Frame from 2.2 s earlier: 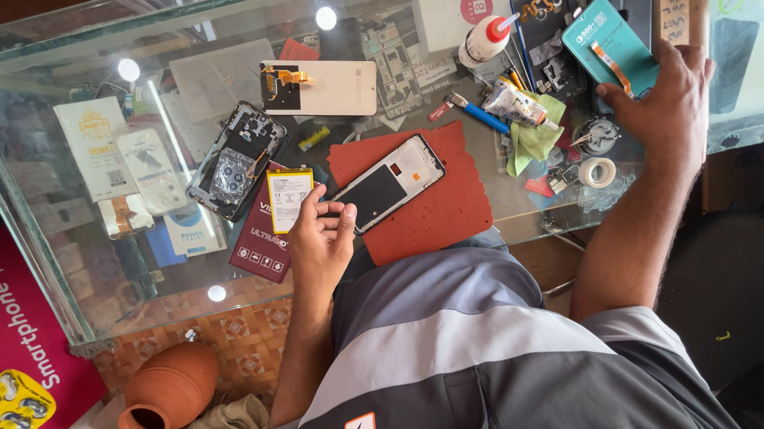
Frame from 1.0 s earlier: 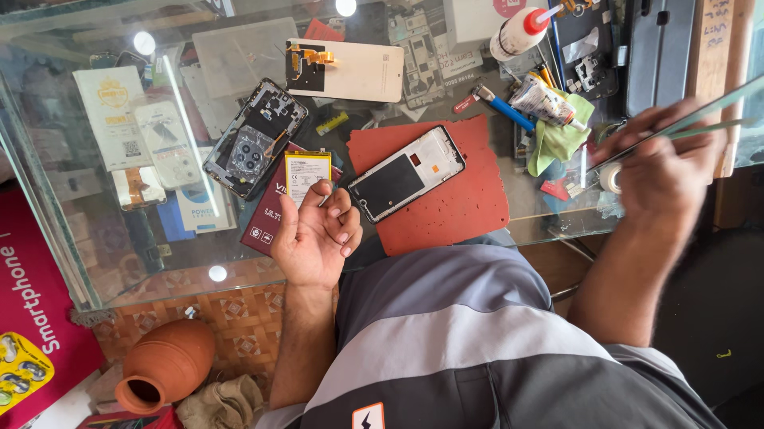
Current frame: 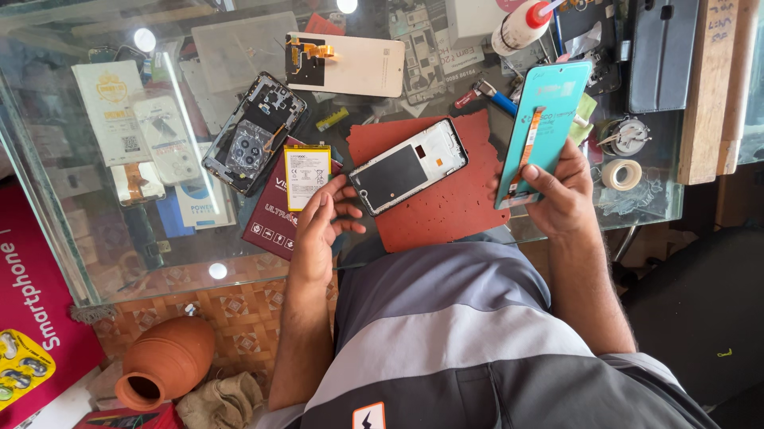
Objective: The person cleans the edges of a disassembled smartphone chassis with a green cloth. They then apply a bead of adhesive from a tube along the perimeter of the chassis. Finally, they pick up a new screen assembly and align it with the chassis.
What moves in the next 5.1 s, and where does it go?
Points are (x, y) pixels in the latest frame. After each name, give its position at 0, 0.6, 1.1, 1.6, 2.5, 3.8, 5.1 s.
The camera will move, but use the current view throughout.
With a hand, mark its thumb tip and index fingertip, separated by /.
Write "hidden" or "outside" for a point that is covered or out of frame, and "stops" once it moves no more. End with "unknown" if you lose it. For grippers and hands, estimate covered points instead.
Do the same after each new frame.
new screen assembly with teal back and black printed front: (543, 133) (577, 122) (585, 122) (574, 125) (560, 132) (508, 213) (458, 222)
smartphone chassis frame, silver and black: (407, 166) (419, 160) (424, 166) (396, 221) (402, 233) (413, 203) (453, 224)
left hand: (325, 194)/(346, 175) (406, 211)/(370, 147) (423, 204)/(373, 145) (346, 221)/(388, 142) (360, 249)/(389, 171) (393, 236)/(382, 145) (440, 260)/(431, 164)
right hand: (527, 170)/(529, 134) (613, 160)/(551, 120) (627, 147)/(558, 119) (612, 149)/(544, 116) (598, 155)/(535, 121) (503, 265)/(512, 173) (469, 274)/(469, 184)

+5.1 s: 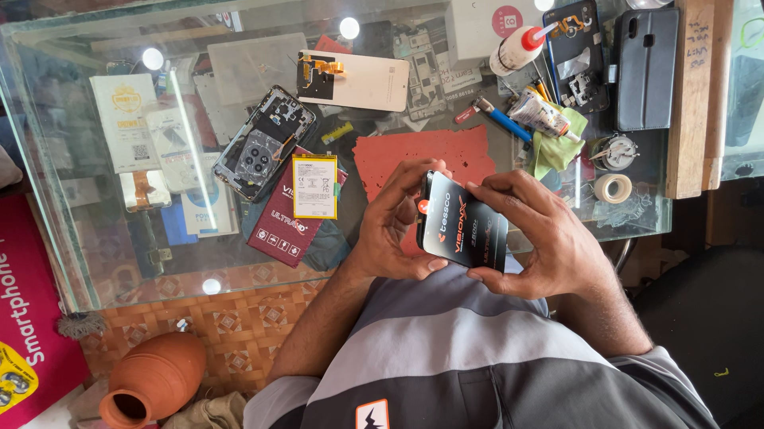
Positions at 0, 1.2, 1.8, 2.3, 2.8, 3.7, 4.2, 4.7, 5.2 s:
new screen assembly with teal back and black printed front: (463, 223) (462, 234) (465, 239) (465, 235) (466, 230) (433, 209) (431, 214) (429, 210) (429, 208)
left hand: (445, 260)/(438, 167) (445, 280)/(440, 178) (449, 290)/(444, 183) (446, 290)/(444, 173) (450, 279)/(445, 168) (360, 178)/(422, 145) (362, 181)/(425, 148) (361, 180)/(419, 147) (367, 182)/(418, 147)
right hand: (474, 274)/(474, 186) (472, 279)/(469, 209) (477, 282)/(468, 216) (480, 287)/(469, 215) (482, 291)/(469, 210) (482, 282)/(495, 225) (482, 259)/(502, 244) (474, 274)/(495, 236) (476, 257)/(492, 242)

